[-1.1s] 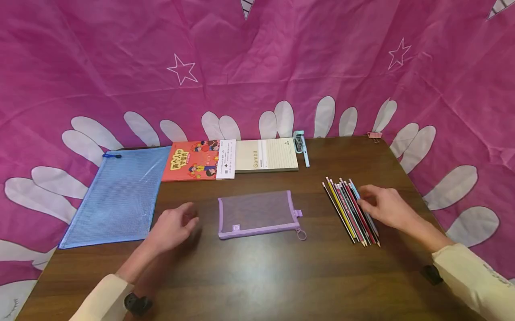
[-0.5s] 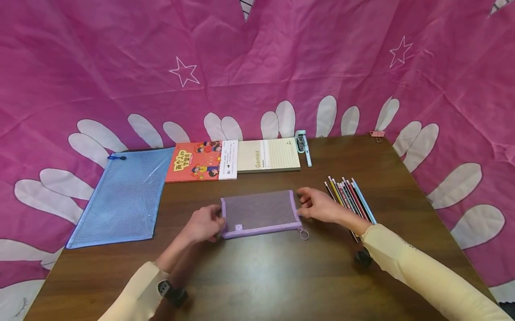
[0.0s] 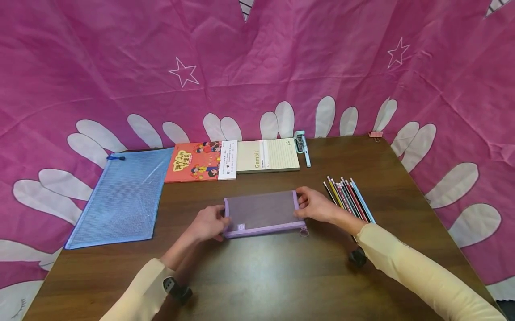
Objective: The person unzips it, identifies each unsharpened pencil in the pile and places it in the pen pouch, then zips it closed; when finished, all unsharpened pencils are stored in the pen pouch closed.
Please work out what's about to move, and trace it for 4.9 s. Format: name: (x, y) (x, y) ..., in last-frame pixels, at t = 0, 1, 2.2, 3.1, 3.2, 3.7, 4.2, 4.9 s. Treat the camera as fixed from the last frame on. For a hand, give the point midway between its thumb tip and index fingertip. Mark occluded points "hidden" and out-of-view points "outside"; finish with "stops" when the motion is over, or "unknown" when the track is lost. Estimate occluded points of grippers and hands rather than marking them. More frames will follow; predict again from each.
purple mesh pen pouch: (262, 214) (260, 214) (258, 212) (264, 209) stops
left hand: (226, 215) (297, 231) (291, 228) (263, 229) (253, 229) (226, 232) (228, 235) (267, 226)
right hand: (293, 204) (293, 203) (291, 204) (296, 200) (298, 199) (302, 195) (297, 193) (294, 195)

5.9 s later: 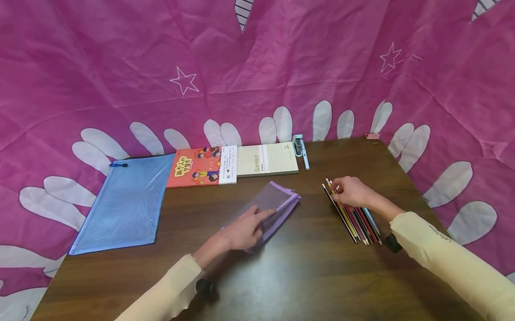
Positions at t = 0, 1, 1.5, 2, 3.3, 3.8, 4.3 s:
black pencil with white stripe: (339, 213) (339, 213) (335, 214) (324, 209) (281, 204) (276, 205) hidden
left hand: (266, 220) (265, 218) (265, 218) (265, 217) (268, 211) (267, 208) (261, 204)
right hand: (330, 194) (327, 198) (324, 200) (320, 192) (283, 195) (277, 198) (316, 188)

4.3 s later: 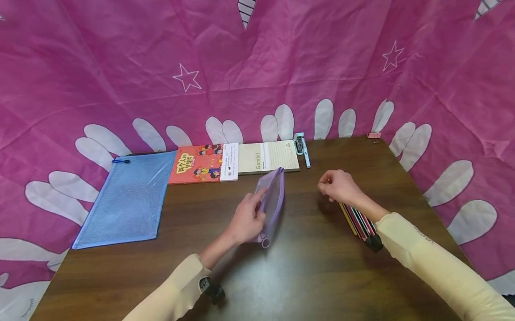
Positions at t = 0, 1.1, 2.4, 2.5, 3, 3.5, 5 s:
yellow pencil: (343, 208) (341, 208) (325, 206) (321, 204) (305, 195) (293, 195) (279, 204)
right hand: (317, 186) (331, 194) (319, 192) (317, 190) (307, 183) (297, 183) (280, 199)

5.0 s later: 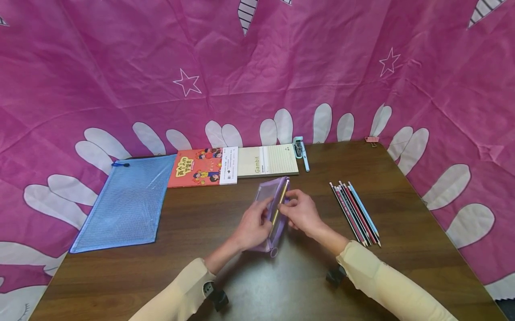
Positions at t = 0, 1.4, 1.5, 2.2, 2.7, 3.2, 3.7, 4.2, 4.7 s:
dark patterned pencil: (346, 213) (346, 213) (346, 213) (346, 213) (342, 214) (340, 214) (332, 211) (316, 201) (305, 195)
right hand: (279, 202) (342, 200) (342, 201) (338, 202) (331, 203) (331, 202) (327, 199) (315, 190) (308, 184)

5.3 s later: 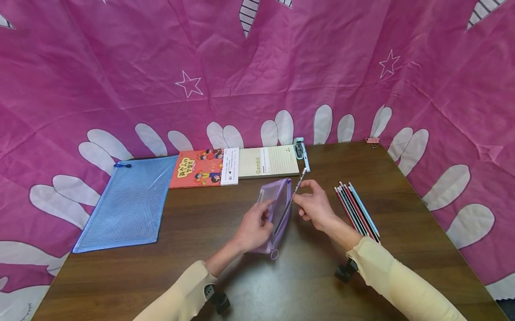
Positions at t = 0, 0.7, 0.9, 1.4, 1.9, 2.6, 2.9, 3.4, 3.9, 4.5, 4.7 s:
purple mesh pen pouch: (272, 216) (272, 216) (272, 216) (273, 215) (271, 210) (264, 207) (267, 208) (277, 213) stops
dark patterned pencil: (291, 201) (281, 205) (280, 205) hidden hidden hidden hidden hidden hidden hidden hidden
left hand: (270, 213) (272, 212) (272, 211) (270, 211) (264, 207) (256, 200) (259, 202) (268, 208) stops
right hand: (293, 193) (282, 205) (281, 205) (288, 199) (339, 193) (344, 201) (348, 201) (349, 201) (346, 200) (341, 201) (341, 196)

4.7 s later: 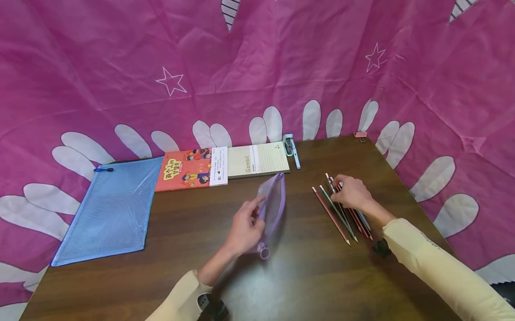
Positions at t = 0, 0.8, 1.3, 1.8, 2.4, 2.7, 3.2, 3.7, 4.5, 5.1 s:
black and white striped pencil: (339, 204) (319, 191) (296, 189) (281, 200) (273, 202) hidden hidden hidden hidden hidden
right hand: (332, 192) (320, 179) (301, 177) (284, 191) (276, 201) (285, 195) (328, 188) (344, 196) stops

